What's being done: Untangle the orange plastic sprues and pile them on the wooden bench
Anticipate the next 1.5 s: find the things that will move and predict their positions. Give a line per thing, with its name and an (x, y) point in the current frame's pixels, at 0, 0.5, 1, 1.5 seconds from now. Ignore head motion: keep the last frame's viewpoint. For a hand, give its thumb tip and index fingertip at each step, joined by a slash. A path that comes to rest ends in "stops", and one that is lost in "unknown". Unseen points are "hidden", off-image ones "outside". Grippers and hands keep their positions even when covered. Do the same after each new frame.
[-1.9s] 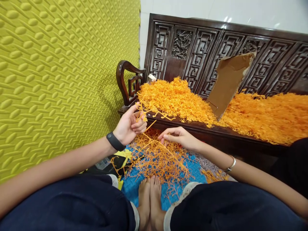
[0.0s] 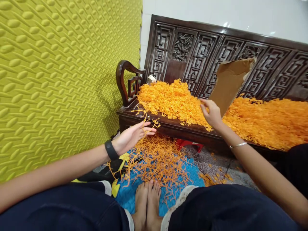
orange plastic sprue, nearly bare: (147, 122) (167, 129) hidden hidden
left hand: (144, 121)/(153, 123) (164, 139)/(163, 133) (156, 157)/(159, 153) (162, 159)/(164, 153)
right hand: (199, 107)/(199, 101) (237, 141)/(233, 119) outside/(261, 221) (240, 230)/(237, 219)

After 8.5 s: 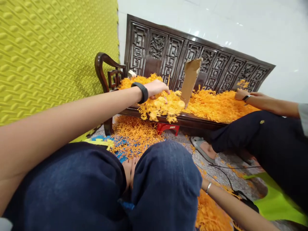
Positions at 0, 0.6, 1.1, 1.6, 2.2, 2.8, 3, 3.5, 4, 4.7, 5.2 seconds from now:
orange plastic sprue with florets: (161, 105) (146, 111) (140, 107) (142, 116) (127, 124) (115, 133) (117, 137) (119, 128) (118, 126) (119, 125) (123, 124)
left hand: (170, 93)/(170, 94) (145, 102)/(153, 96) (136, 112)/(142, 108) (147, 111)/(146, 110) (141, 118)/(140, 125) (129, 122)/(130, 127) (129, 123)/(131, 125) (135, 124)/(137, 126) (132, 116)/(135, 120) (129, 114)/(130, 121) (131, 114)/(135, 118)

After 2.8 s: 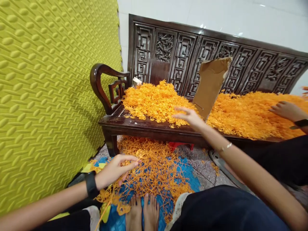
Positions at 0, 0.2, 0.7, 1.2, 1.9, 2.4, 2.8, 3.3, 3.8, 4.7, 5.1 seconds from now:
orange plastic sprue with florets: (120, 183) (124, 190) (126, 181) (123, 179) (124, 176) (131, 176) (138, 175) (112, 188) (132, 174) (135, 185) (133, 175)
left hand: (140, 163)/(141, 164) (140, 165)/(141, 161) (150, 172)/(152, 170) (145, 159)/(148, 161) (139, 155)/(141, 161) (143, 158)/(149, 159) (148, 156)/(154, 152) (135, 150)/(137, 151) (140, 148)/(146, 152) (151, 152)/(155, 148) (153, 157)/(151, 167)
right hand: (176, 116)/(174, 108) (182, 107)/(192, 95) (157, 160)/(147, 150) (155, 147)/(157, 150) (176, 124)/(173, 121) (159, 154)/(154, 153) (147, 166)/(143, 167) (174, 179)/(182, 183) (175, 120)/(173, 120) (148, 165)/(150, 164) (157, 142)/(160, 141)

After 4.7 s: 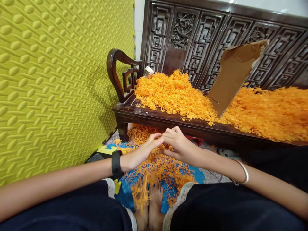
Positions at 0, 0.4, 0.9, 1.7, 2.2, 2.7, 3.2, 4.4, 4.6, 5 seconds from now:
orange plastic sprue with florets: (147, 166) (145, 157) (144, 160) (148, 158) (147, 157) (152, 164) (142, 164) (155, 156) (156, 156) (156, 152)
left hand: (164, 138)/(167, 136) (165, 143)/(162, 152) (165, 137)/(163, 147) (161, 140)/(163, 141) (154, 126)/(164, 130) (170, 149)/(171, 142) (167, 142)/(165, 154) (161, 133)/(169, 133) (165, 132)/(170, 129) (160, 132)/(161, 132)
right hand: (160, 150)/(161, 150) (170, 130)/(173, 130) (172, 125)/(177, 124) (186, 113)/(184, 110) (165, 157)/(160, 150) (165, 143)/(169, 139) (172, 133)/(175, 135) (198, 97)/(206, 86) (187, 103)/(186, 103) (158, 145)/(155, 137)

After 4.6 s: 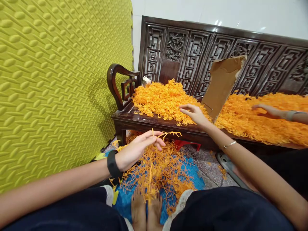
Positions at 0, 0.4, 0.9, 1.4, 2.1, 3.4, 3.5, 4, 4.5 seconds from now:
orange plastic sprue with florets: (151, 159) (151, 156) (150, 161) (125, 163) (154, 153) (154, 151) (156, 155) (145, 145) (153, 155)
left hand: (159, 137)/(164, 135) (154, 137)/(155, 137) (155, 139)/(155, 142) (132, 128)/(131, 131) (151, 135)/(158, 134) (155, 138)/(152, 145) (160, 141)/(156, 150) (150, 133)/(149, 140) (159, 139)/(162, 123)
right hand: (180, 110)/(179, 109) (153, 149)/(151, 142) (160, 144)/(163, 147) (190, 130)/(186, 132) (160, 140)/(159, 145) (170, 155)/(173, 157) (173, 156)/(175, 159) (193, 120)/(192, 120) (171, 131)/(163, 129)

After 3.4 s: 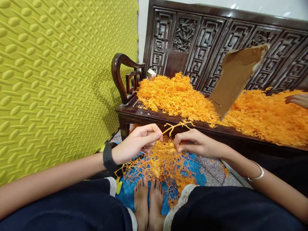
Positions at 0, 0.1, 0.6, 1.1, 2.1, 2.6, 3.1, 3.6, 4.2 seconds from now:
orange plastic sprue with florets: (161, 146) (163, 151) (153, 140) (161, 151) (162, 148) (162, 159) (164, 178) (167, 143) (162, 139)
left hand: (163, 133)/(159, 140) (168, 136)/(164, 146) (158, 127)/(157, 134) (168, 135)/(170, 117) (172, 159)/(170, 136) (173, 157)/(161, 163) (182, 178)/(158, 175) (169, 164)/(165, 150) (164, 141)/(161, 145)
right hand: (178, 151)/(180, 153) (181, 152)/(183, 155) (203, 116)/(201, 115) (178, 127)/(169, 124) (167, 148)/(166, 144) (175, 154)/(179, 153) (194, 173)/(198, 173) (199, 95)/(202, 90) (179, 138)/(174, 144)

